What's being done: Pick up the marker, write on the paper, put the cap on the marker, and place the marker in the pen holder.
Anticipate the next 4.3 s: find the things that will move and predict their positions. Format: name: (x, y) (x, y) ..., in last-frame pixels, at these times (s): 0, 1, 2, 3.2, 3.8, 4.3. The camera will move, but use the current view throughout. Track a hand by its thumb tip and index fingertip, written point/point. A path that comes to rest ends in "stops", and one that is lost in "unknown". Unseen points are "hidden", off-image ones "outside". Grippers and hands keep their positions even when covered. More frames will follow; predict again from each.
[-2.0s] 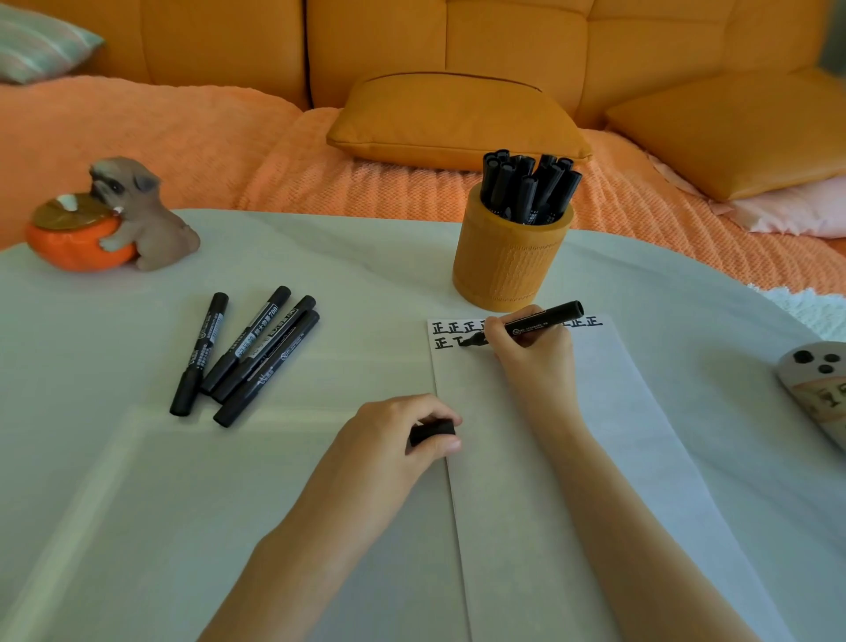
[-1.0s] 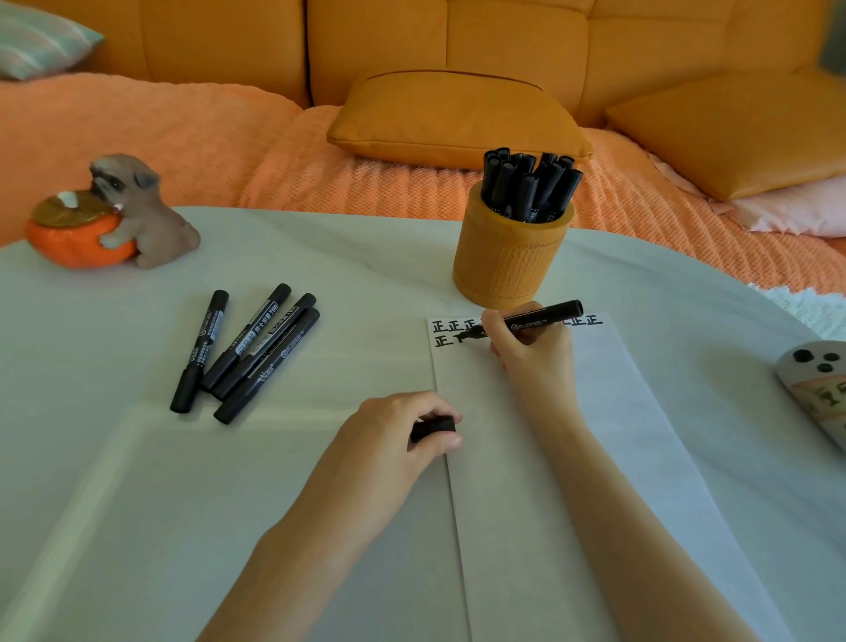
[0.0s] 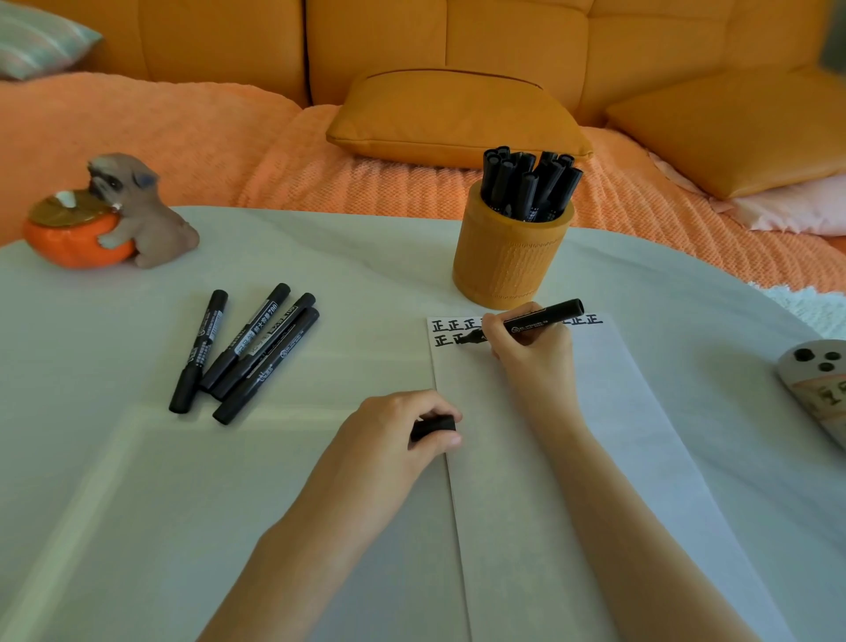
black marker: (521, 322) (531, 322) (522, 352) (465, 354) (455, 350) (619, 198)
black marker cap: (434, 426) (432, 427) (432, 387) (401, 379) (424, 354) (668, 165)
left hand: (463, 432)/(469, 419) (463, 432)/(468, 416) (468, 399)/(443, 378) (437, 374)/(444, 367) (454, 359)/(440, 374) (435, 376)/(437, 388)
right hand: (489, 320)/(499, 344) (501, 320)/(512, 336) (488, 323)/(496, 376) (458, 327)/(453, 404) (446, 356)/(447, 342) (606, 195)/(679, 143)

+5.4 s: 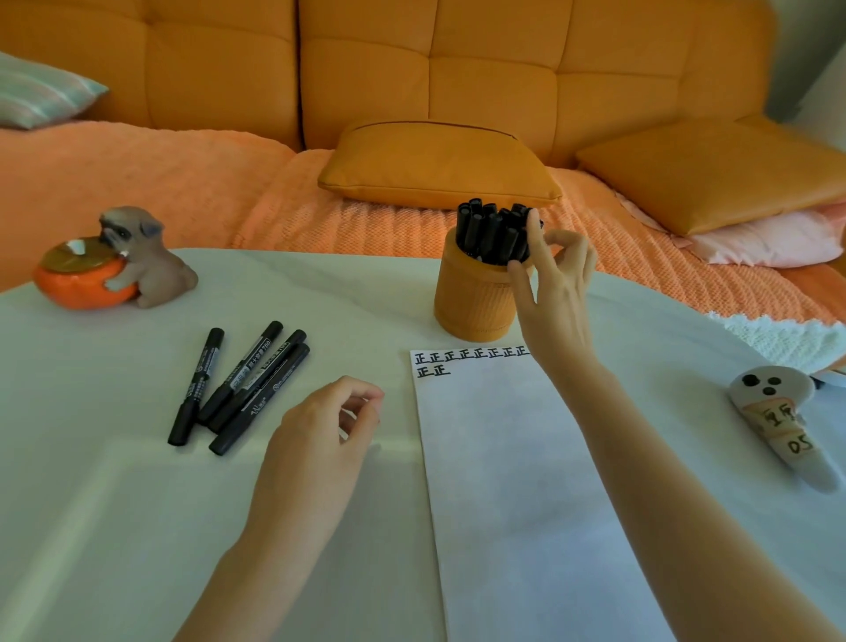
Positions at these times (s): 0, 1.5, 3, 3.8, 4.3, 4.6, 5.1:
black marker: (260, 398) (407, 404) (469, 371) (512, 349) stops
black marker cap: hidden (359, 437) (382, 425) (411, 450) stops
left hand: (379, 396)/(389, 399) (398, 414)/(413, 398) (399, 409)/(412, 409) (434, 459)/(441, 440) stops
right hand: (519, 263)/(534, 210) (417, 379)/(403, 380) (452, 359)/(450, 366) (481, 339)/(479, 362) (476, 344)/(478, 363) (474, 347)/(476, 367) (482, 343)/(481, 361)

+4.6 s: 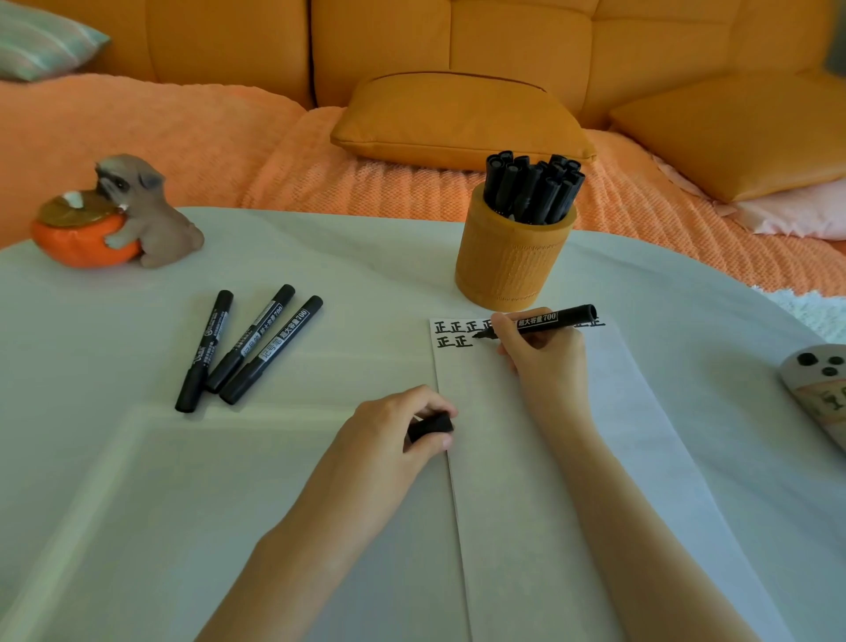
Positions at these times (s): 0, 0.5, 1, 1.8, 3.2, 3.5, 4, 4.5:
black marker: (537, 322) (544, 322) (542, 325) (546, 324) (540, 326) (551, 325) (564, 317) (535, 347)
black marker cap: (430, 426) (429, 426) (430, 426) (430, 425) (430, 425) (429, 425) (430, 412) (430, 389)
left hand: (452, 435)/(464, 418) (453, 436)/(464, 418) (454, 438)/(463, 418) (453, 437)/(464, 418) (453, 435)/(463, 417) (453, 436)/(465, 418) (458, 421)/(466, 403) (458, 401)/(445, 381)
right hand: (500, 316)/(502, 338) (510, 312)/(508, 331) (505, 319)/(513, 344) (509, 316)/(511, 342) (501, 322)/(506, 346) (513, 320)/(519, 345) (532, 284)/(515, 318) (502, 326)/(514, 360)

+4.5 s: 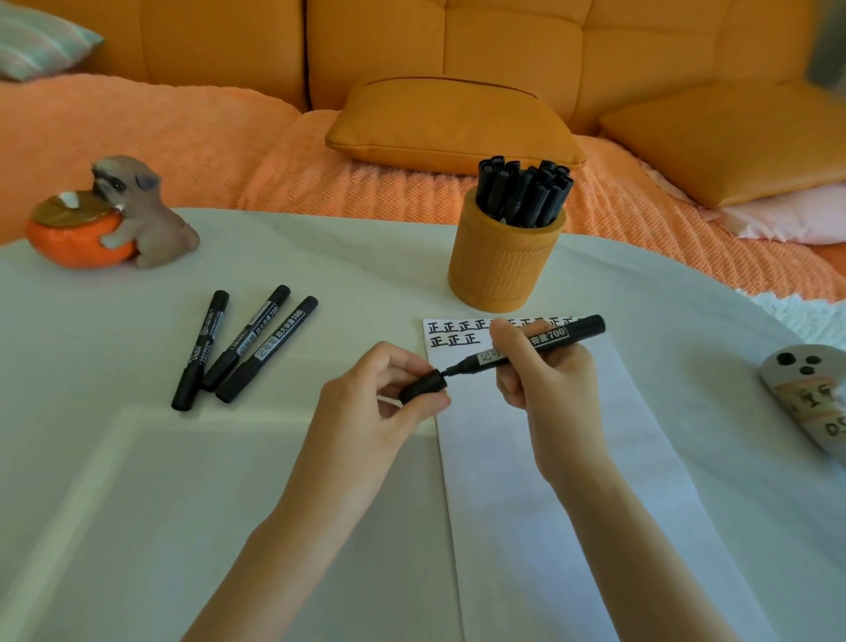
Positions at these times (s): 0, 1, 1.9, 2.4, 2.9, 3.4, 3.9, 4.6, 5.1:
black marker: (525, 345) (463, 354) (617, 220) (594, 170) (553, 194) hidden hidden hidden hidden
black marker: (268, 349) (268, 349) (268, 349) (268, 349) (268, 349) (268, 349) (278, 347) (382, 385) (398, 353)
black marker: (246, 338) (246, 338) (246, 338) (246, 338) (246, 338) (246, 338) (263, 327) (361, 361) (366, 362)
black marker: (201, 349) (201, 349) (201, 349) (201, 349) (201, 349) (201, 349) (222, 323) (326, 352) (325, 373)
black marker cap: (423, 387) (405, 375) (663, 194) (612, 153) (559, 185) hidden hidden hidden hidden
left hand: (451, 398)/(438, 379) (435, 369)/(445, 365) (447, 376)/(449, 380) (444, 388)/(449, 383) (431, 385)/(439, 380) (325, 358)/(322, 323) (282, 368)/(257, 326) (363, 404)/(355, 393) (366, 369)/(362, 359)
right hand: (494, 325)/(505, 359) (471, 307)/(453, 398) (612, 215)/(662, 190) (586, 176)/(629, 134) (571, 208)/(551, 166) (514, 343)/(485, 329) (503, 356)/(473, 341) (485, 367)/(455, 361) (476, 362)/(456, 362)

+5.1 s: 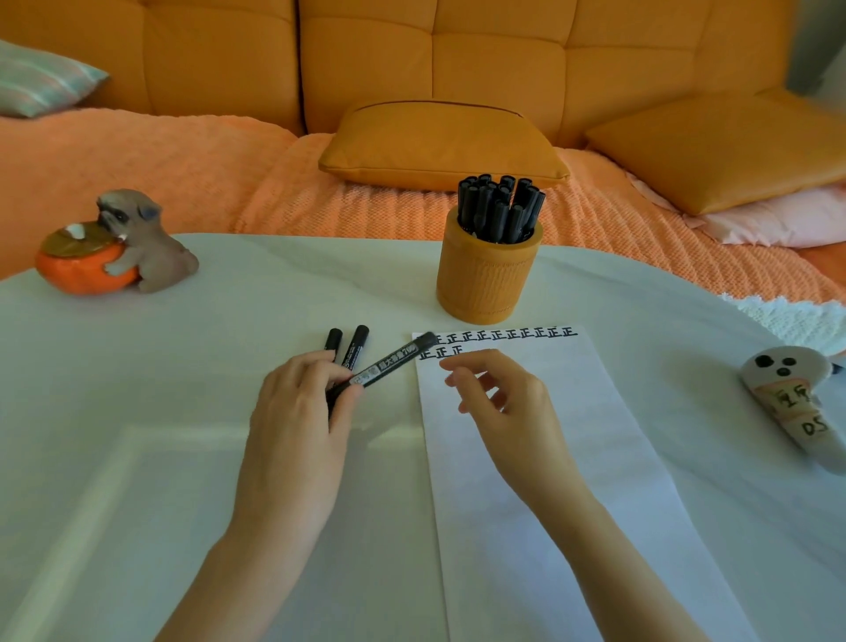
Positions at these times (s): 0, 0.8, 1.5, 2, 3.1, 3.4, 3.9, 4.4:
black marker: (382, 367) (452, 379) (543, 323) (532, 330) stops
black marker cap: hidden (398, 419) (411, 414) (419, 428) stops
left hand: (354, 383)/(350, 374) (441, 390)/(430, 425) (427, 414)/(429, 389) (440, 435)/(438, 422) stops
right hand: (458, 373)/(439, 374) (450, 350)/(434, 386) (518, 309)/(505, 319) (500, 321)/(497, 337) (500, 322)/(500, 341) stops

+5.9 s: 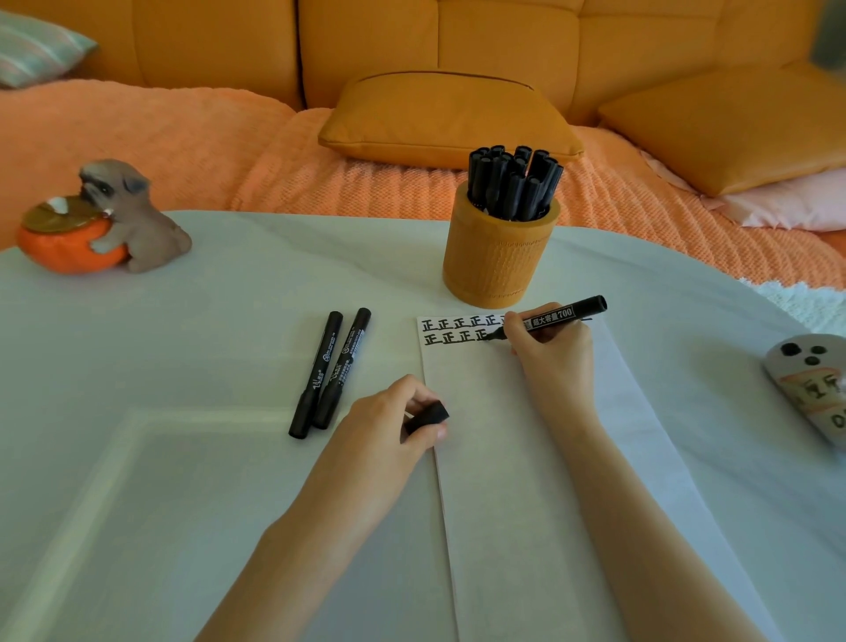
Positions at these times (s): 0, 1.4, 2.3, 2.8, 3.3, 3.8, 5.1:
black marker: (547, 319) (501, 358) (489, 355) (449, 350) (535, 268) (604, 156) hidden
black marker: (341, 368) (341, 368) (341, 368) (341, 368) (341, 368) (341, 368) (360, 365)
black marker cap: (426, 417) (438, 393) (429, 384) (405, 368) (546, 240) (634, 132) hidden
left hand: (448, 423)/(448, 408) (464, 403)/(457, 377) (457, 385)/(464, 374) (436, 360)/(442, 364) (441, 353)/(439, 364) (413, 371)/(427, 367) (355, 389)/(334, 375)
right hand: (511, 317)/(511, 333) (478, 328)/(483, 367) (460, 322)/(486, 377) (472, 341)/(492, 338) (522, 272)/(535, 261) (598, 162)/(666, 99) (497, 345)/(475, 326)

